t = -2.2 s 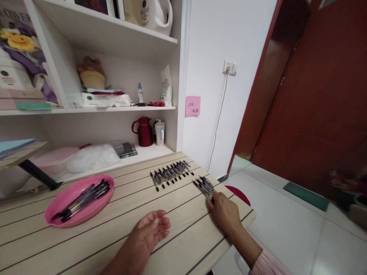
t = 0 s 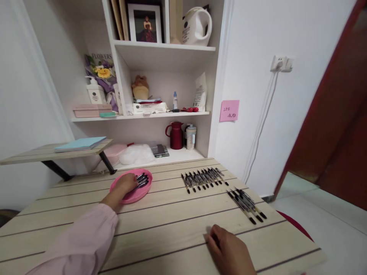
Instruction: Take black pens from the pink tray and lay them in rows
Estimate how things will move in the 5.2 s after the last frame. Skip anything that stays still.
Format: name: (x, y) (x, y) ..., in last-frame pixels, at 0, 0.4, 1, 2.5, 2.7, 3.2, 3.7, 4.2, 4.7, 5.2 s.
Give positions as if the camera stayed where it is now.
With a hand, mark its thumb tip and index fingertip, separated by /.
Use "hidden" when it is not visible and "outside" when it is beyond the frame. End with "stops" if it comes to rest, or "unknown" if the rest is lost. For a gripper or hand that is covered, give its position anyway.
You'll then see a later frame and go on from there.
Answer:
black pen: hidden (151, 174) (185, 221) (189, 223) (189, 224) (189, 223) (191, 227) (191, 228) stops
clear and black pen cap: hidden hidden (192, 192) (224, 194) (233, 198) (235, 202) stops
right hand: (210, 236)/(214, 246) (208, 230)/(212, 241) (187, 187)/(188, 197) (225, 199)/(221, 196) (240, 208)/(238, 209) (239, 208)/(240, 208) (202, 200)/(205, 209) (200, 198)/(198, 204) (198, 202)/(200, 210) (200, 200)/(198, 209)

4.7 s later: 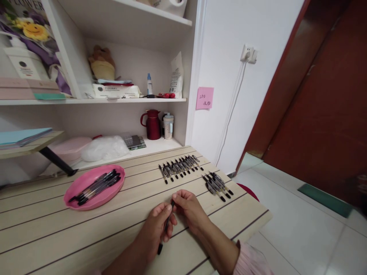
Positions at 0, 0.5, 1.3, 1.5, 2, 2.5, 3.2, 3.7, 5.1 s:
black pen: (166, 225) (166, 226) (165, 226) (166, 226) (165, 226) (165, 225) (166, 225) (166, 224) (209, 189)
small silver pen tip: hidden hidden hidden (179, 189) (186, 198) (193, 207) hidden hidden hidden
left hand: (174, 205)/(174, 212) (174, 206)/(174, 212) (172, 206)/(174, 212) (172, 206)/(175, 213) (172, 205)/(175, 212) (172, 205)/(175, 212) (172, 206)/(175, 212) (172, 206)/(173, 210) (171, 205)/(174, 204)
right hand: (173, 195)/(175, 202) (175, 192)/(174, 201) (174, 194)/(173, 200) (182, 186)/(181, 185) (198, 208)/(196, 215) (195, 210)/(196, 211) (218, 197)/(218, 200) (218, 197)/(218, 200) (220, 202)/(217, 204)

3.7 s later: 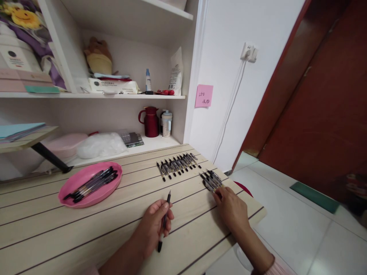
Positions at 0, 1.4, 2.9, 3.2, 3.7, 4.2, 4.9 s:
black pen: (164, 222) (207, 186) (207, 187) (208, 188) stops
left hand: (170, 203)/(170, 208) (169, 202)/(171, 202) (170, 204)/(173, 204) (171, 204)/(172, 203) (133, 181)/(134, 177) (102, 185)/(98, 185) (168, 202)/(166, 211)
right hand: (215, 195)/(215, 197) (217, 199)/(214, 201) (214, 196)/(215, 197) (214, 196)/(216, 197) (183, 223)/(185, 229) (184, 224)/(186, 230) (161, 185)/(165, 194)

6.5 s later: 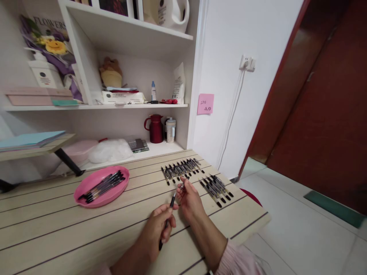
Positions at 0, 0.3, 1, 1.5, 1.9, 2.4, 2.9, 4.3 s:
clear and black pen cap: (182, 186) (194, 189) (206, 192) stops
small silver pen tip: (175, 193) (175, 194) (176, 195) (176, 195) (175, 196) (175, 194) hidden (191, 205)
right hand: (184, 180)/(181, 180) (194, 193)/(194, 193) (209, 197)/(210, 197) (175, 192)/(177, 201) (177, 190)/(174, 199) (177, 190)/(173, 196) (175, 192)/(174, 199) (196, 208)/(194, 209)

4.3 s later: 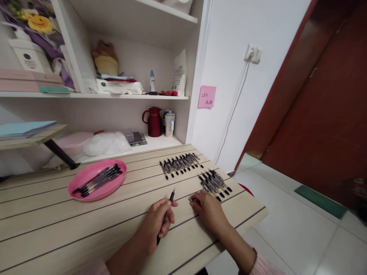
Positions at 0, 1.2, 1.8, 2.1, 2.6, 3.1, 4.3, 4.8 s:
black pen: (166, 217) (165, 217) (166, 206) (199, 193) (206, 190) stops
left hand: (172, 203)/(175, 204) (172, 201)/(175, 203) (167, 199)/(166, 195) (165, 196)/(170, 192) (166, 198)/(172, 197) (167, 198)/(173, 197) unknown
right hand: (194, 203)/(192, 203) (214, 195)/(214, 199) (177, 226)/(174, 227) (209, 207)/(206, 209) (214, 203)/(213, 202) (213, 200)/(213, 198) (188, 228)/(187, 234) (158, 176)/(157, 183)

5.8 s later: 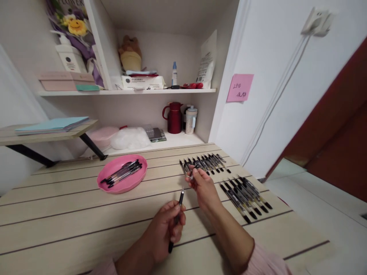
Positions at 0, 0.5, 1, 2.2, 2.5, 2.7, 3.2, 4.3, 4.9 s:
black pen: (177, 220) (176, 221) (177, 220) (180, 228) (181, 228) (181, 225) (180, 226) stops
clear and black pen cap: (192, 173) (223, 203) (227, 205) (232, 205) (232, 205) (232, 205) (232, 205) hidden hidden
small silver pen tip: (183, 190) (184, 190) (185, 191) hidden hidden (189, 195) (188, 196) (199, 194) (205, 212)
left hand: (182, 207)/(183, 209) (182, 207)/(184, 210) (182, 206)/(184, 211) (188, 211)/(186, 216) (189, 210)/(188, 215) (187, 208)/(188, 214) (187, 208)/(189, 214) (189, 212)/(191, 219) (190, 212)/(191, 219)
right hand: (192, 169)/(189, 169) (224, 203)/(226, 209) (233, 211)/(237, 215) (188, 194)/(191, 199) (191, 195)/(190, 200) (192, 192)/(187, 200) (192, 194)/(187, 199) (201, 194)/(201, 195) (209, 215)/(209, 221)

